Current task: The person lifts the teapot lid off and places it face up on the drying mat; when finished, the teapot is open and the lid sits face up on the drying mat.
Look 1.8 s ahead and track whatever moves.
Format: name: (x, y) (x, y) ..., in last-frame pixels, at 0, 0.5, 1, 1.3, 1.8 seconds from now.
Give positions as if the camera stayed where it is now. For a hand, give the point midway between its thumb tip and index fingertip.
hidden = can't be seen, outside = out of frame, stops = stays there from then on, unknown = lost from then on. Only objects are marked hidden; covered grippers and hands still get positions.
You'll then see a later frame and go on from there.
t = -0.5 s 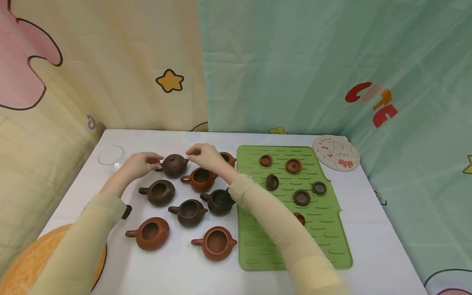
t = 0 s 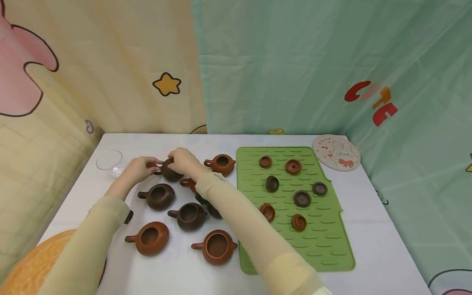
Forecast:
dark brown teapot lid: (170, 163) (169, 163) (184, 152) (232, 153) (308, 192)
right hand: (165, 161) (167, 163) (185, 149) (234, 151) (307, 186)

